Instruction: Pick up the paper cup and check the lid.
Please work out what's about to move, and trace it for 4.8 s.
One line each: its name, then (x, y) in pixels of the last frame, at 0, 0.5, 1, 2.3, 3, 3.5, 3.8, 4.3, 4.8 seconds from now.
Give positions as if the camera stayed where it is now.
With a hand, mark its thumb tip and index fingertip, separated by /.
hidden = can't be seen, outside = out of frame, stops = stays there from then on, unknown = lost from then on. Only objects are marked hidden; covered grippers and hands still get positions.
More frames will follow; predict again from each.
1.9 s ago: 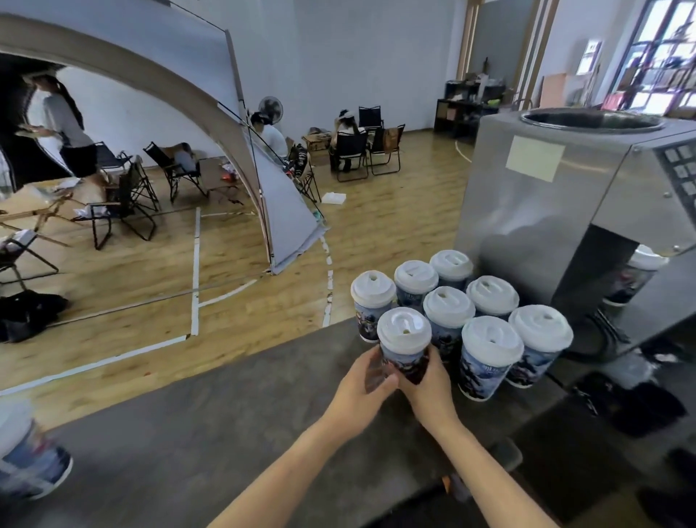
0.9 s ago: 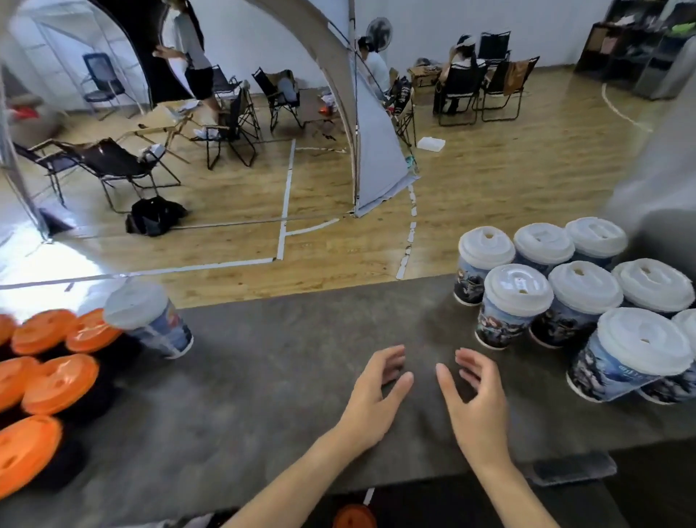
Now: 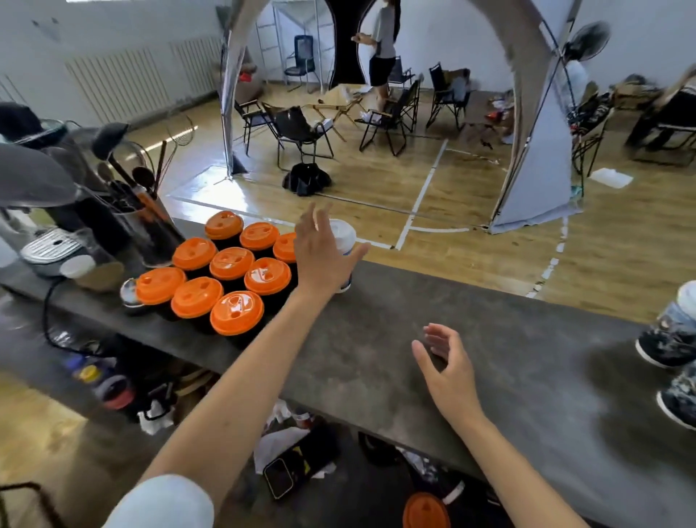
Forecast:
printed blue paper cup with white lid: (341, 248) (466, 322) (472, 347) (468, 349) (463, 346) (463, 342) (461, 340) stops
left hand: (363, 247)/(328, 213) (453, 299)/(434, 280) (462, 331)/(442, 308) (443, 321)/(440, 307) (436, 310)/(436, 303) (439, 316)/(433, 302) stops
right hand: (414, 345)/(424, 330) (473, 363)/(495, 333) (478, 377)/(505, 347) (481, 374)/(497, 342) (467, 384)/(486, 352) (472, 376)/(489, 346) (472, 375)/(486, 340) (471, 373)/(483, 343) (479, 365)/(490, 343)

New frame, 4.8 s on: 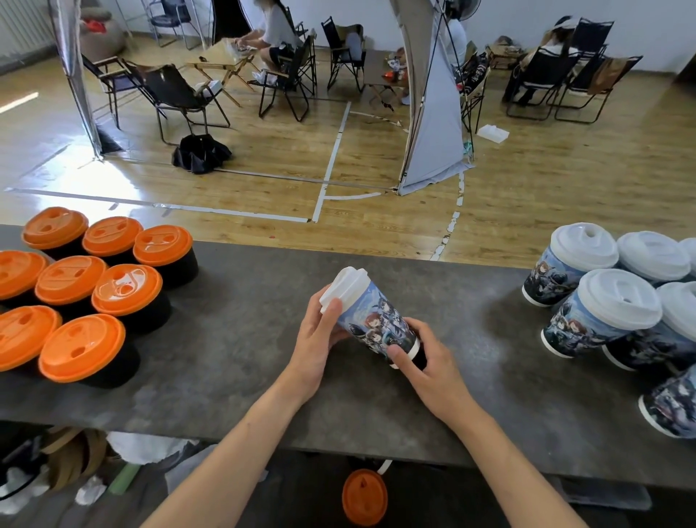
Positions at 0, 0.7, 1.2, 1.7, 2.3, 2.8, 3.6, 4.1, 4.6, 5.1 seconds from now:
printed blue paper cup with white lid: (370, 316) (363, 323) (375, 313) (408, 315) (405, 316) (410, 314) (415, 303) (421, 312) (426, 301) (438, 315)
left hand: (344, 298)/(342, 285) (346, 296)/(342, 288) (376, 296)/(365, 281) (411, 287)/(403, 280) (398, 275)/(395, 280) (403, 289)/(405, 282) (405, 282)/(401, 267) (431, 297)/(407, 264) (441, 289)/(405, 257) (412, 340)/(390, 286)
right hand: (386, 349)/(396, 320) (379, 357)/(385, 328) (381, 362)/(392, 323) (386, 357)/(402, 318) (393, 350)/(403, 316) (395, 346)/(409, 317) (428, 324)/(416, 312) (452, 316)/(419, 316) (470, 309)/(432, 309) (451, 324)/(440, 308)

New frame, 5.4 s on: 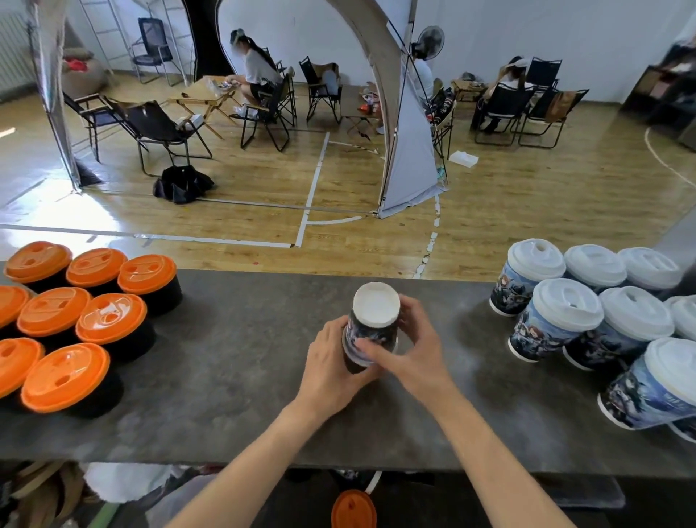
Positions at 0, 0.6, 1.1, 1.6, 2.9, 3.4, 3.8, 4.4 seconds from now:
printed blue paper cup with white lid: (372, 324) (381, 305) (374, 322) (399, 325) (589, 381) stops
left hand: (385, 367)/(355, 324) (383, 359)/(350, 313) (393, 332)/(370, 274) (411, 367)/(391, 320) (497, 404)/(487, 380) (449, 397)/(443, 367) (258, 370)/(252, 348) (106, 399)/(84, 377)
right hand: (360, 348)/(385, 304) (360, 320)/(400, 284) (379, 364)/(410, 318) (377, 370)/(401, 330) (548, 401)/(611, 391) (463, 405)/(490, 393) (281, 384)/(299, 350) (246, 402)/(255, 367)

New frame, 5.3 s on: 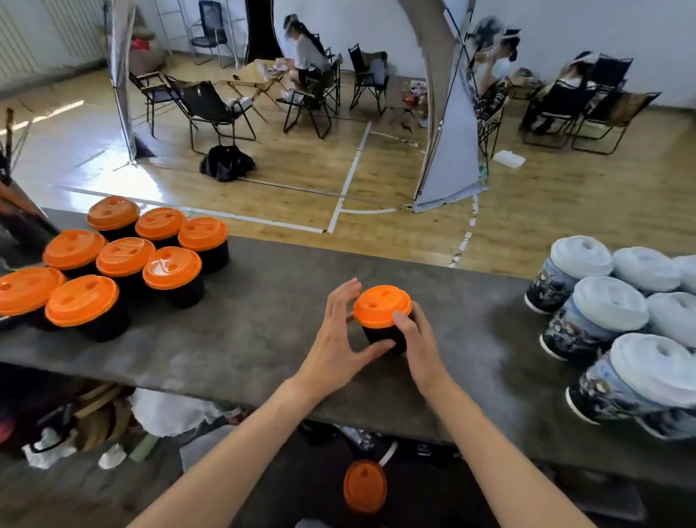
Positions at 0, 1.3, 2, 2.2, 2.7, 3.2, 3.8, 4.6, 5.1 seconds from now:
left hand: (389, 343)/(361, 287) (385, 325)/(375, 296) (364, 309)/(370, 303) (361, 308)/(369, 298) (370, 302)/(379, 299) (357, 303)/(366, 296) (366, 305)/(364, 287) (384, 348)/(369, 292) (380, 345)/(374, 291)
right hand: (394, 312)/(384, 306) (414, 304)/(388, 309) (413, 311)/(393, 305) (406, 308)/(390, 303) (414, 305)/(387, 312) (406, 308)/(382, 309) (401, 311)/(387, 306) (390, 317)/(385, 312) (388, 318)/(389, 309)

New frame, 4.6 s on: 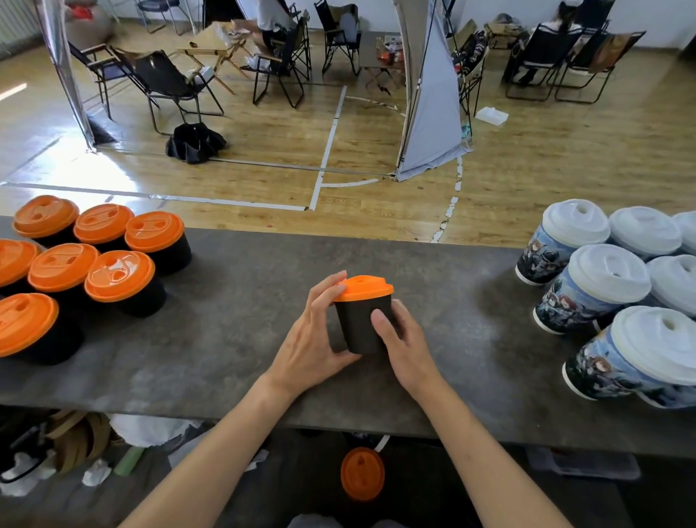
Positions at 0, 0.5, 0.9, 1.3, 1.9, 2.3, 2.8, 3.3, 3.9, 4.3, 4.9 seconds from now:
black paper cup with orange lid: (363, 314) (362, 311) (364, 311) (363, 313) (363, 310) (367, 308) (367, 309) (368, 304) (355, 287) (368, 290) (457, 287)
left hand: (367, 343)/(344, 284) (362, 340)/(350, 283) (364, 339)/(348, 283) (365, 341)/(350, 282) (360, 340)/(352, 284) (361, 340)/(349, 283) (366, 339)/(348, 282) (370, 339)/(350, 277) (356, 322)/(334, 269) (361, 323)/(331, 267) (360, 330)/(369, 298)
right hand: (369, 311)/(364, 304) (367, 313)/(370, 299) (359, 322)/(372, 295) (358, 324)/(369, 297) (361, 322)/(371, 291) (351, 330)/(378, 290) (366, 321)/(377, 296) (363, 326)/(380, 297) (343, 309)/(378, 261) (363, 320)/(403, 286) (420, 305)/(459, 283)

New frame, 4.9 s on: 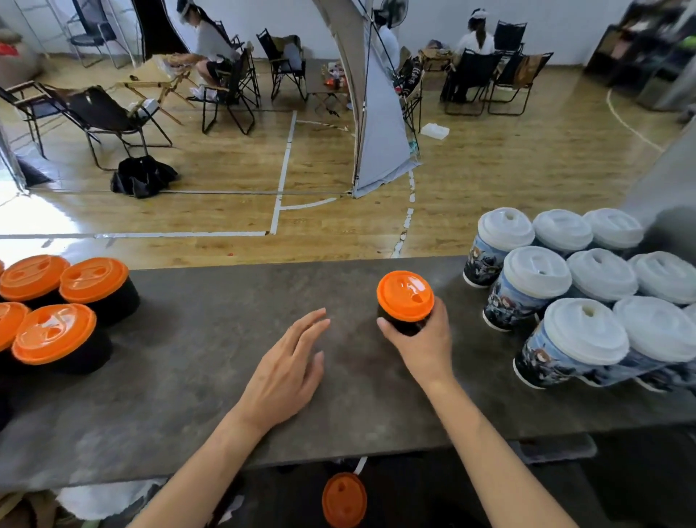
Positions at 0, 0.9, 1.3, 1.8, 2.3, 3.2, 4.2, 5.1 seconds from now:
black paper cup with orange lid: (406, 303) (429, 279) stops
black paper cup with orange lid: (61, 339) (61, 339) (61, 339) (74, 333) (270, 342) (302, 336) (313, 337) (315, 339)
left hand: (321, 354)/(328, 322) (315, 339)/(308, 321) (158, 359)/(134, 338) (101, 348)/(68, 333) (267, 339)/(245, 315) (279, 322)/(290, 313) (300, 334)/(294, 311) (325, 364)/(295, 311)
right hand: (378, 322)/(412, 295) (344, 339)/(372, 313) (222, 377)/(242, 334) (229, 377)/(241, 338) (265, 379)/(282, 321) (288, 366)/(312, 311) (321, 332)/(313, 315) (317, 337)/(324, 317)

